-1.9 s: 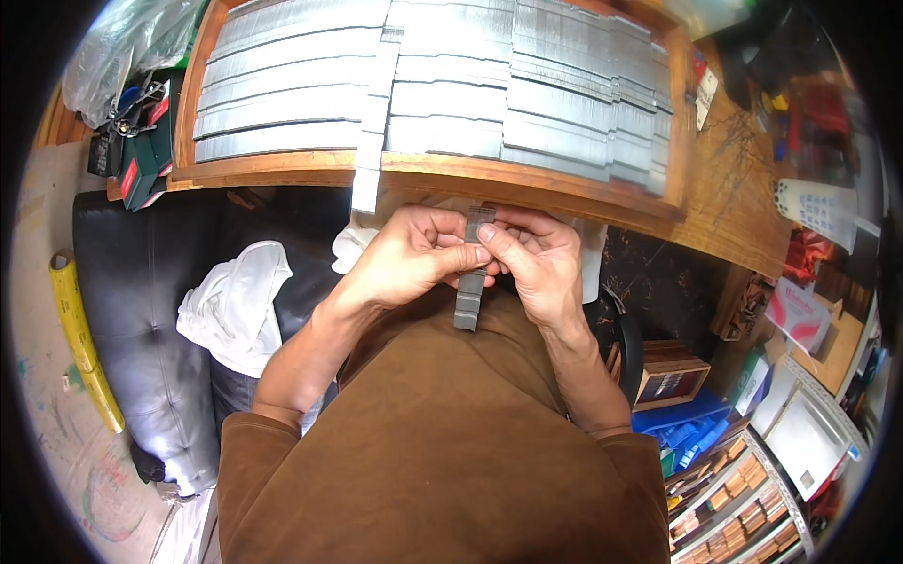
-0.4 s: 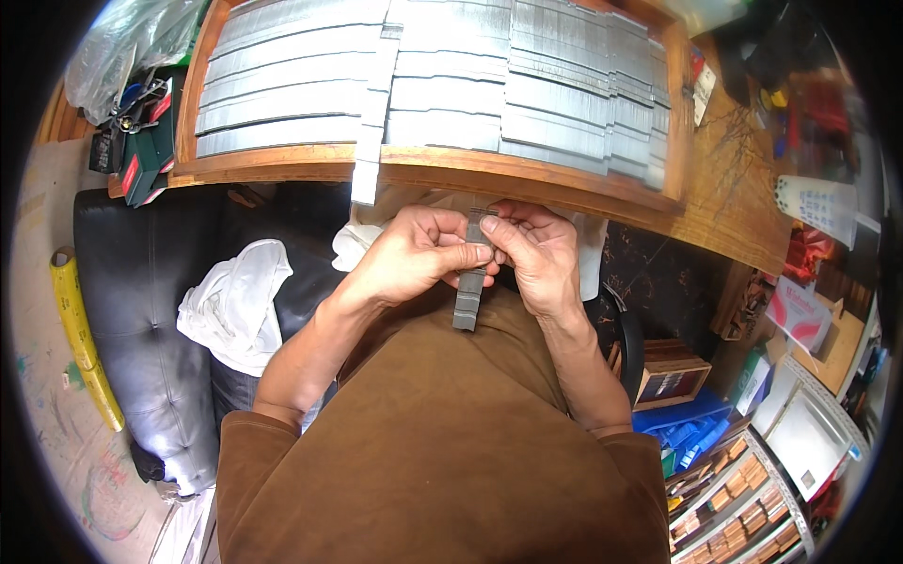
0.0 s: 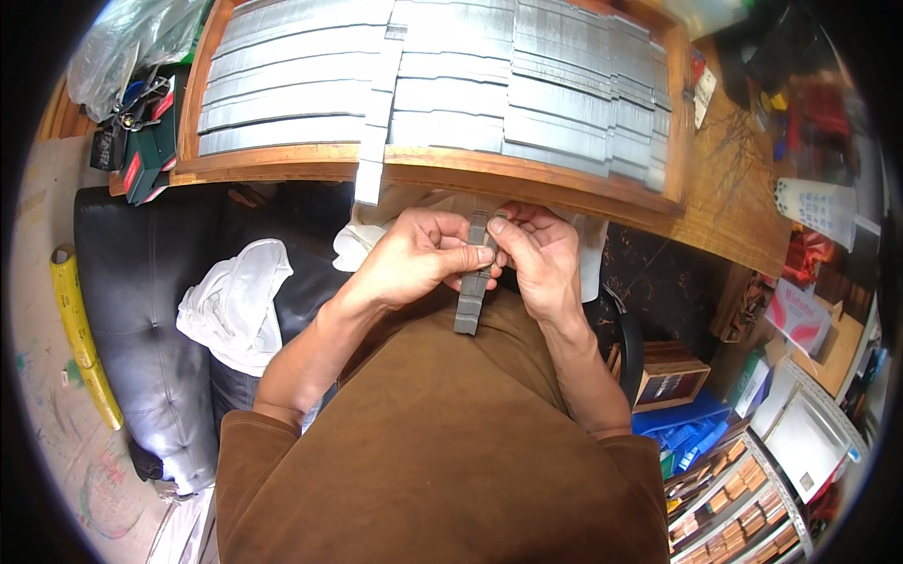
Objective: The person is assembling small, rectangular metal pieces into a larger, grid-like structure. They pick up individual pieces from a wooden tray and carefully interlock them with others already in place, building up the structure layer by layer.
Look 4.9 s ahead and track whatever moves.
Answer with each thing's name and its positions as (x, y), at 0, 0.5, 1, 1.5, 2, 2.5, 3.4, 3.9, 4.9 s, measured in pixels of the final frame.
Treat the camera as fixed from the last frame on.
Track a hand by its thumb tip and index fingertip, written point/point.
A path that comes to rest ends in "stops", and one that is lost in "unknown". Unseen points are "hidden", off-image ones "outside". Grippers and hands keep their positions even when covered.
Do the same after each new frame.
bundle of thin gray metal strips: (474, 274) (475, 276) (472, 272) (480, 285) (487, 289) stops
left hand: (490, 248)/(486, 258) (490, 256)/(492, 262) (493, 250)/(495, 247) (503, 265)/(503, 267) (504, 265)/(509, 268) (507, 266)/(512, 273) (505, 267)/(508, 273) (508, 265)/(512, 272) (515, 267)/(517, 270)
right hand: (493, 224)/(493, 215) (493, 228)/(488, 229) (727, 235)/(713, 233) (510, 239)/(503, 240) (502, 242)/(496, 235) (502, 235)/(500, 229) (501, 237)/(498, 233) (505, 235)/(502, 235) (563, 257)/(556, 256)

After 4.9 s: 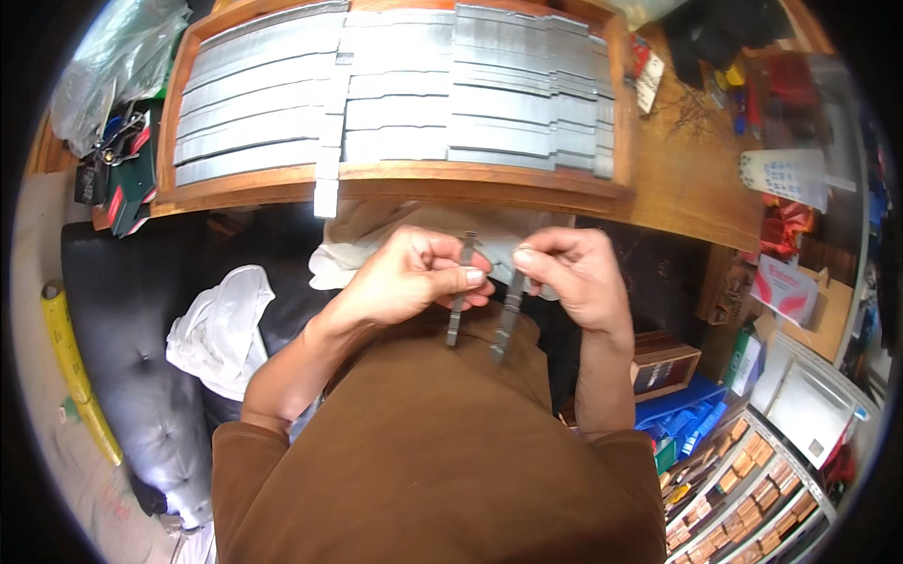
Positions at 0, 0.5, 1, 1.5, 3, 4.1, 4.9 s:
bundle of thin gray metal strips: (460, 290) (456, 297) (449, 275) (444, 289) (444, 296) (439, 270) (434, 275)
left hand: (478, 269)/(482, 272) (470, 271)/(476, 276) (467, 239)/(469, 249) (461, 263)/(463, 266) (459, 269)/(460, 278) (453, 239)/(459, 245) (448, 244)/(449, 255)
right hand: (525, 255)/(519, 255) (460, 247)/(456, 245) (460, 221)/(450, 223) (451, 232)/(443, 235) (452, 232)/(446, 240) (453, 222)/(447, 217) (452, 227)/(450, 219)

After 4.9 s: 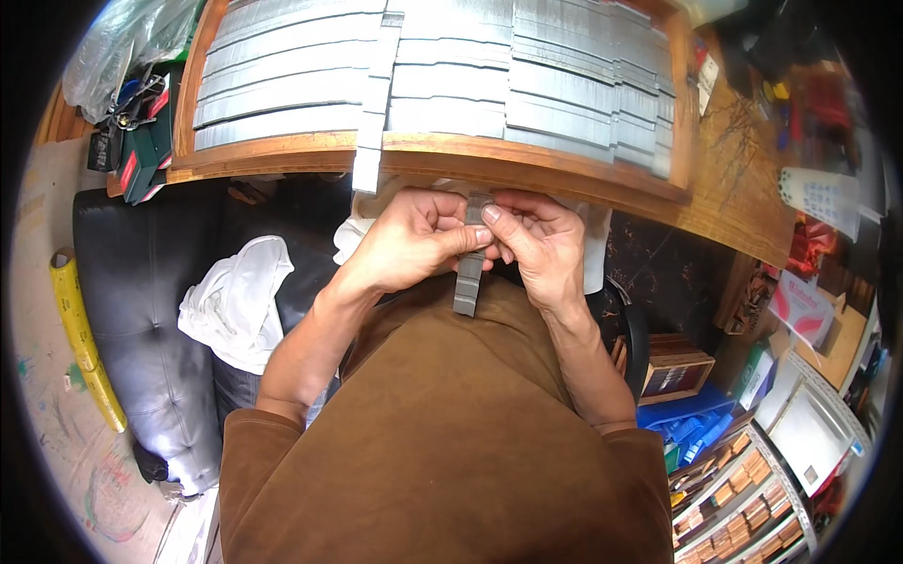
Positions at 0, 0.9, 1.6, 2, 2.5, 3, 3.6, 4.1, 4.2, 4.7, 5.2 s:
left hand: (488, 228)/(487, 240) (487, 233)/(470, 251) (486, 232)/(486, 232) (499, 235)/(499, 240) (501, 238)/(497, 245) (500, 218)/(502, 231) (500, 239)/(501, 241) (492, 231)/(489, 238) (491, 231)/(488, 238) (492, 233)/(495, 240) (492, 233)/(492, 244)
right hand: (494, 210)/(491, 202) (495, 212)/(492, 212) (740, 231)/(723, 228) (576, 237)/(570, 229) (507, 218)/(503, 208) (495, 201)/(487, 196) (494, 213)/(493, 202) stops

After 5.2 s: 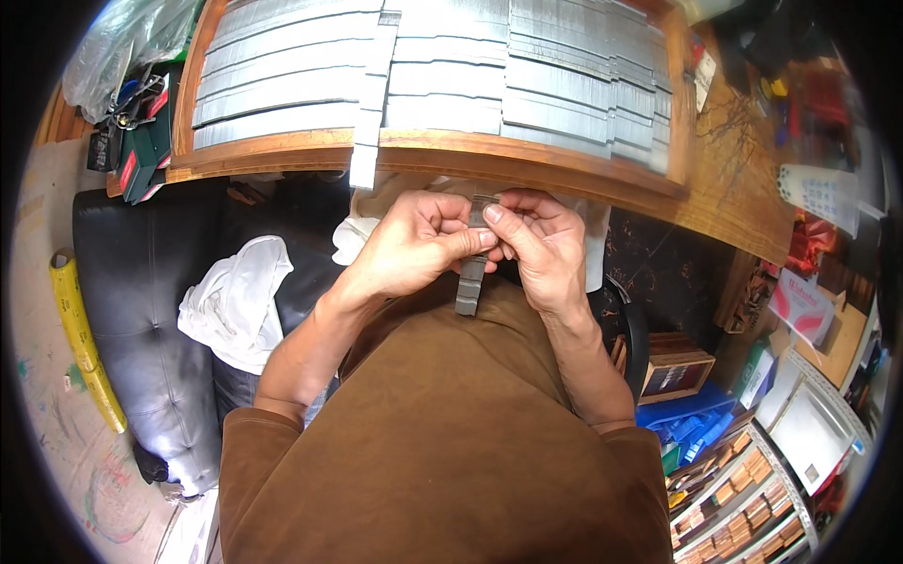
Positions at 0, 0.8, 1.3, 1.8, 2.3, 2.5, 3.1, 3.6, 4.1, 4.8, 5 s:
bundle of thin gray metal strips: (473, 259) (474, 261) (475, 263) (475, 263) (476, 263) (476, 263) (475, 268) (477, 267) (477, 261) (496, 277) (489, 273)
left hand: (490, 231)/(490, 242) (491, 236)/(489, 242) (493, 238)/(493, 239) (493, 239)/(494, 240) (494, 238)/(494, 240) (492, 237)/(495, 237) (494, 241)/(486, 248) (494, 243)/(482, 256) (498, 239)/(477, 252) (517, 256)/(521, 255) (509, 246)/(503, 256)
right hand: (494, 210)/(494, 199) (494, 210)/(493, 201) (495, 211)/(496, 205) (495, 211)/(496, 205) (496, 214)/(496, 202) (499, 210)/(498, 204) (498, 215)/(495, 212) (501, 215)/(498, 215) (572, 240)/(566, 237) (532, 231)/(527, 232) (511, 220)/(507, 219)

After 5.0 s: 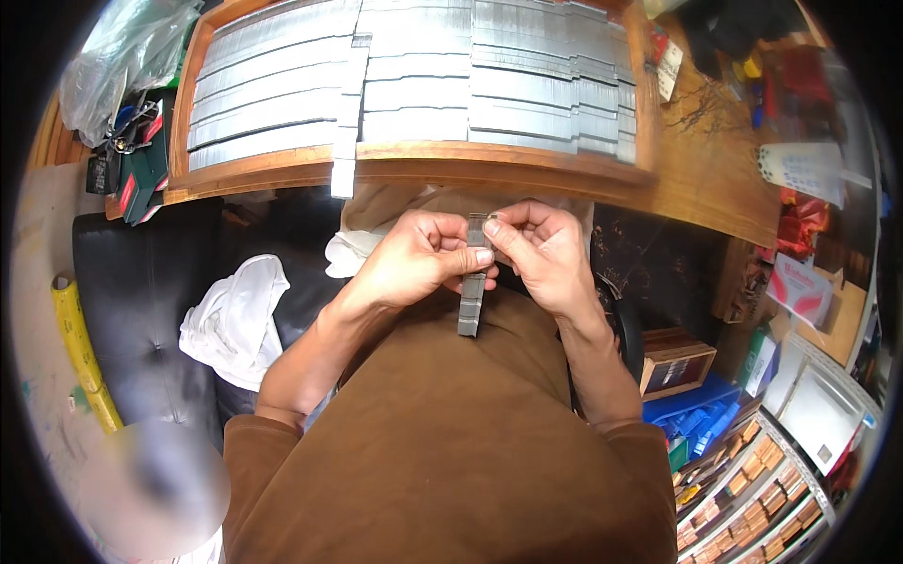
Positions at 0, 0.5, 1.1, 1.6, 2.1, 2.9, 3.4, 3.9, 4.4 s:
bundle of thin gray metal strips: (474, 276) (479, 263) (484, 255) (473, 269) (467, 261) (468, 281) (468, 289) (469, 238) (461, 248)
left hand: (490, 249)/(486, 259) (497, 231)/(497, 233) (497, 227)/(499, 227) (487, 238)/(489, 244) (481, 232)/(484, 239) (478, 256)/(486, 260) (482, 256)/(488, 257) (469, 260)/(473, 255) (458, 259)/(465, 248)
right hand: (492, 224)/(489, 224) (478, 342)/(478, 324) (472, 331)/(475, 321) (502, 228)/(496, 211) (475, 212)/(465, 207) (473, 236)/(467, 221) (473, 233)/(466, 226) (463, 248)/(466, 234) (452, 257)/(458, 239)

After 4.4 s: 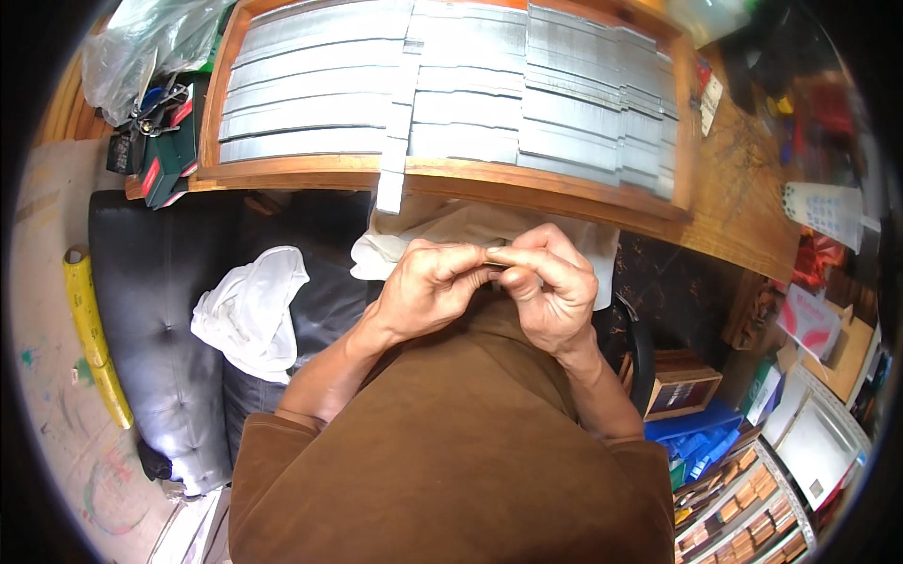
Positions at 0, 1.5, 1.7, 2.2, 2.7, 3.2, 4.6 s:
bundle of thin gray metal strips: (494, 264) (493, 269) (496, 271) (515, 247) (546, 287) (621, 312) hidden
left hand: (489, 274)/(497, 264) (492, 276)/(505, 261) (498, 283)/(512, 262) (497, 267)/(507, 248) (544, 293)/(561, 271) (591, 269)/(630, 266) (484, 271)/(486, 264)
right hand: (485, 273)/(493, 256) (493, 276)/(498, 263) (496, 276)/(504, 265) (755, 266)/(748, 268) (557, 283)/(562, 276) (607, 302)/(630, 284) (480, 266)/(483, 254)

